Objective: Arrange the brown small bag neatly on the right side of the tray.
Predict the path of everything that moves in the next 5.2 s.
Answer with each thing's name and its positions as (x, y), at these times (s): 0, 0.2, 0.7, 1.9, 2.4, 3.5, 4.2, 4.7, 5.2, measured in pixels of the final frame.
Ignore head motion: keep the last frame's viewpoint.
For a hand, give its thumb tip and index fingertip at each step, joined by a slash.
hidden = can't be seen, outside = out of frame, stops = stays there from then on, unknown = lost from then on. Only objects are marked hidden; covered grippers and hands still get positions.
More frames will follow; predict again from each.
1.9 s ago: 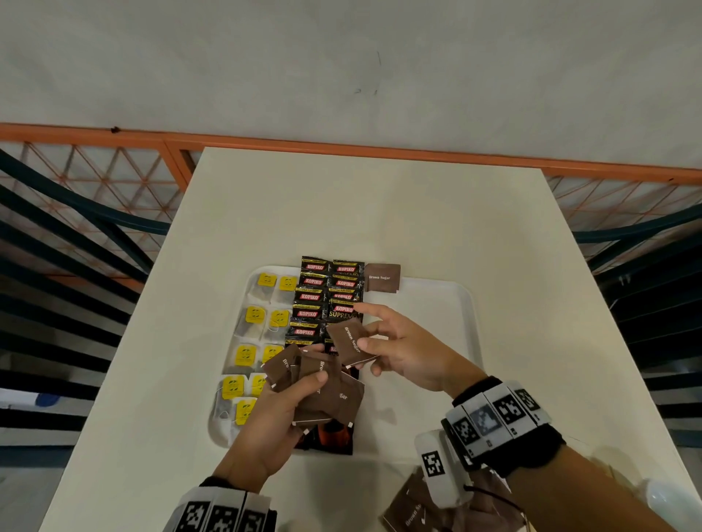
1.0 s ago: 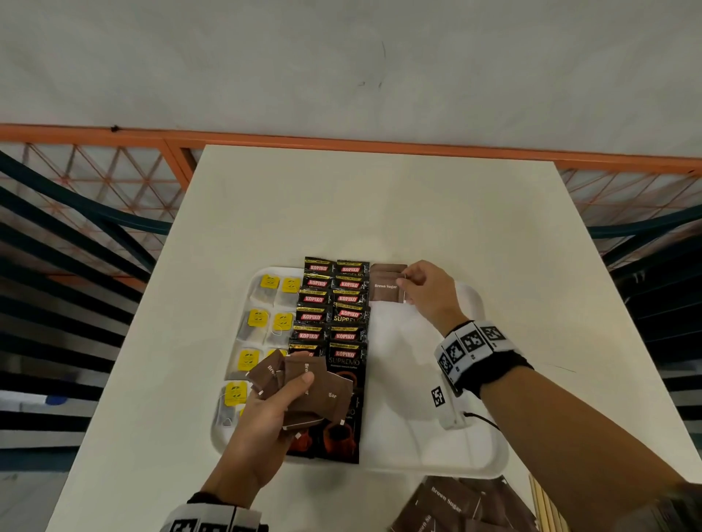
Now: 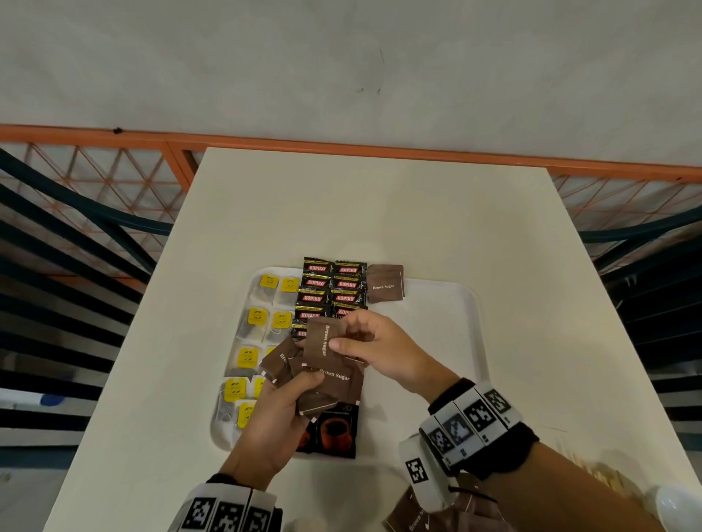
fanned bunch of brown sugar packets: (313, 376) (310, 378) (308, 377) (300, 373) (298, 377) (297, 377) (301, 375) (305, 376) (305, 371)
brown sugar packet: (325, 339) (351, 324) (388, 304) (384, 298) (384, 298) hidden hidden hidden hidden
brown sugar packet: (336, 378) (331, 378) (329, 377) (330, 365) (338, 357) (384, 303) (384, 306) hidden hidden
brown sugar packet: hidden hidden hidden hidden hidden (316, 380) (337, 354) (388, 317) (383, 311)
left hand: (328, 376)/(326, 343) (316, 374)/(317, 343) (313, 376)/(312, 343) (314, 367)/(312, 340) (333, 366)/(317, 341) (308, 367)/(310, 346) (321, 369)/(318, 343) (317, 375)/(316, 345) (322, 371)/(319, 349)
right hand: (331, 342)/(335, 333) (356, 321)/(348, 315) (396, 305)/(398, 294) (398, 291)/(404, 281) (349, 355)/(343, 343) (392, 300)/(397, 287) (347, 371)/(340, 362) (402, 318)/(399, 308) (396, 306)/(400, 293)

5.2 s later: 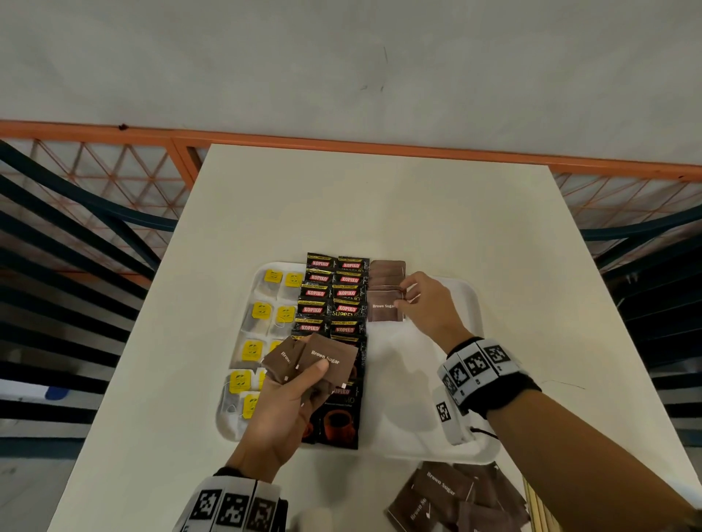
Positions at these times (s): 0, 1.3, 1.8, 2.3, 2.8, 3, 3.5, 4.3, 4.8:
fanned bunch of brown sugar packets: (309, 363) (312, 367) (309, 370) (310, 364) (315, 382) (315, 384) (317, 384) (309, 407) (319, 411)
brown sugar packet: (328, 360) (393, 324) (384, 319) (384, 317) (386, 320) hidden hidden hidden hidden
brown sugar packet: hidden (326, 369) (323, 372) (333, 366) (370, 351) (393, 332) (384, 329) stops
brown sugar packet: hidden hidden hidden hidden hidden hidden (325, 382) (344, 389) (380, 352)
left hand: (325, 363)/(322, 342) (322, 367)/(324, 341) (319, 369)/(318, 345) (327, 369)/(326, 338) (323, 377)/(332, 354) (325, 380)/(334, 357) (333, 389)/(330, 362) (335, 393)/(335, 379) (332, 397)/(339, 385)
right hand: (398, 301)/(402, 288) (401, 325)/(404, 314) (379, 328)/(387, 301) (371, 320)/(379, 308) (383, 352)/(379, 353) (408, 334)/(407, 335) (395, 326)/(405, 325) (353, 379)/(350, 378) (385, 364)/(379, 351)

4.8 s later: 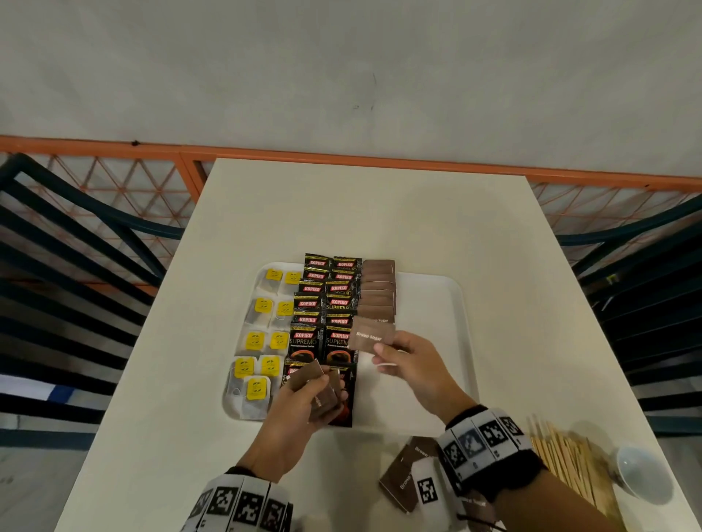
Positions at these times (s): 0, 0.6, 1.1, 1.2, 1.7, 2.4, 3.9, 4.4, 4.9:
fanned bunch of brown sugar packets: (316, 388) (319, 387) (331, 382) (330, 382) (342, 387) hidden hidden hidden hidden
pile of brown sugar packets: (422, 474) (422, 474) (422, 474) (422, 474) (422, 474) (422, 474) (429, 482) (453, 486) (427, 502)
brown sugar packet: hidden hidden (333, 376) (333, 371) (376, 348) (376, 339) hidden hidden hidden
brown sugar packet: hidden hidden hidden hidden hidden (346, 385) (375, 351) stops
left hand: (328, 376)/(335, 366) (323, 387)/(334, 364) (343, 384)/(337, 362) (346, 381)/(342, 360) (337, 381)/(351, 364) (340, 379)/(338, 370) (408, 481)/(397, 431) (419, 509)/(432, 434) (403, 509)/(408, 463)
right hand: (376, 347)/(370, 337) (382, 334)/(391, 333) (360, 342)/(362, 344) (344, 376)/(349, 368) (389, 353)/(392, 350) (390, 337)/(396, 334) (408, 346)/(414, 346) (459, 495)/(476, 444) (424, 518)/(429, 471)

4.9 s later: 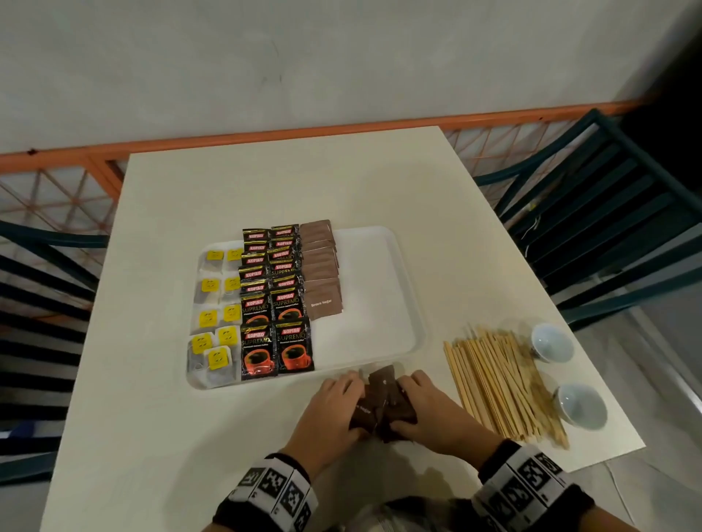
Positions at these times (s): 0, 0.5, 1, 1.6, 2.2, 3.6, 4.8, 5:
pile of brown sugar packets: (382, 404) (365, 385) (301, 358) (259, 380) (249, 377) (238, 379) (195, 382) (203, 383)
brown sugar packet: hidden hidden hidden hidden hidden (271, 335) (324, 309) (324, 309)
left hand: (369, 422)/(368, 385) (326, 390)/(332, 381) (297, 348)/(310, 339) (290, 340)/(295, 334) (265, 323)/(294, 308) (266, 345)/(286, 339) (220, 368)/(231, 345) (226, 369)/(238, 346)
right hand: (387, 423)/(387, 387) (383, 379)/(381, 365) (312, 336)/(303, 319) (285, 349)/(267, 335) (258, 387)/(255, 366) (286, 322)/(276, 318) (336, 303)/(343, 295) (334, 304)/(344, 296)

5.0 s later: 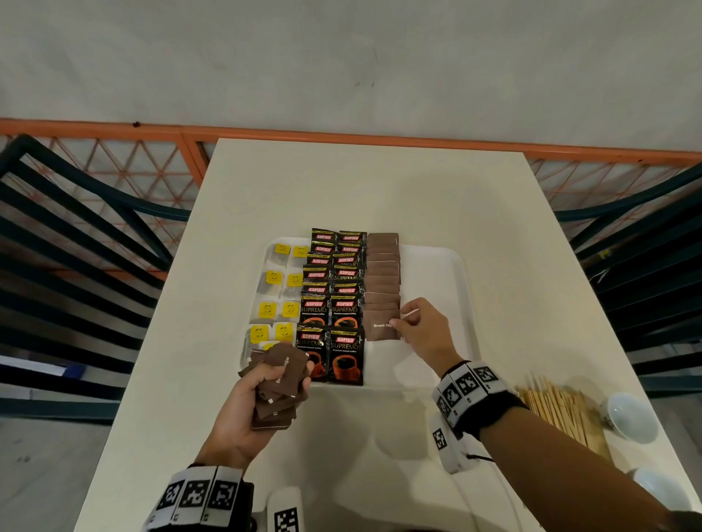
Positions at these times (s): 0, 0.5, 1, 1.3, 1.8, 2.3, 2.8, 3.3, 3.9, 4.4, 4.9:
pile of brown sugar packets: (276, 385) (291, 381) (306, 391) (306, 395) (296, 387) (298, 387) (304, 395) (294, 387) (301, 388) (310, 400) (309, 396)
brown sugar packet: (285, 367) (300, 363) (329, 364) (345, 365) (387, 334) (382, 335) (383, 332) hidden hidden hidden hidden
brown sugar packet: hidden hidden hidden hidden (302, 369) (310, 365) (327, 369) (388, 347) (382, 344) stops
brown sugar packet: hidden hidden hidden hidden hidden hidden hidden hidden (306, 363) (327, 365) (335, 372)
left hand: (285, 368)/(300, 347) (305, 362)/(318, 348) (324, 364)/(334, 353) (323, 370)/(332, 356) (304, 364)/(314, 343) (305, 368)/(318, 345) (323, 372)/(334, 361) (304, 365)/(320, 354) (307, 373)/(327, 363) (328, 380)/(339, 370) (324, 373)/(333, 359)
right hand: (391, 321)/(403, 315) (396, 313)/(404, 308) (334, 364)/(339, 358) (357, 368)/(361, 363) (393, 341)/(402, 341) (389, 336)/(409, 324) (341, 365)/(339, 359) (396, 351)/(401, 348) (392, 345)/(403, 342) (338, 364)/(336, 356) (350, 371)/(338, 369)

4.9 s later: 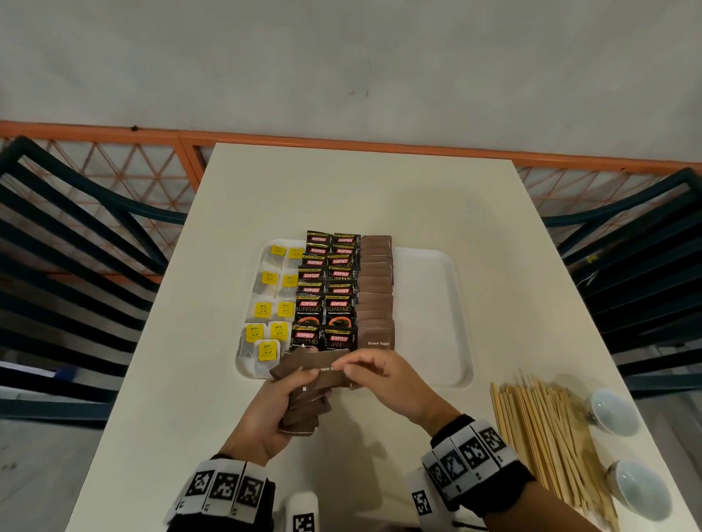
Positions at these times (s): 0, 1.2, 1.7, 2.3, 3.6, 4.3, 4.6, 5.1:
brown sugar packet: (329, 369) (375, 355) hidden hidden hidden hidden hidden hidden
brown sugar packet: hidden (313, 370) (338, 368) (336, 364) (332, 373) (348, 366) (358, 373) (365, 354)
left hand: (319, 369)/(327, 356) (317, 370)/(330, 366) (323, 368)/(331, 363) (330, 367)/(333, 352) (332, 374)/(330, 359) (335, 372)/(339, 365) (336, 367)/(341, 362) (321, 363)/(326, 357)
right hand: (344, 367)/(332, 365) (381, 337)/(387, 334) (349, 356)/(341, 352) (336, 372)/(339, 367) (342, 366)/(344, 364) (345, 372)/(342, 359) (369, 376)/(349, 372) (370, 356)/(369, 351)

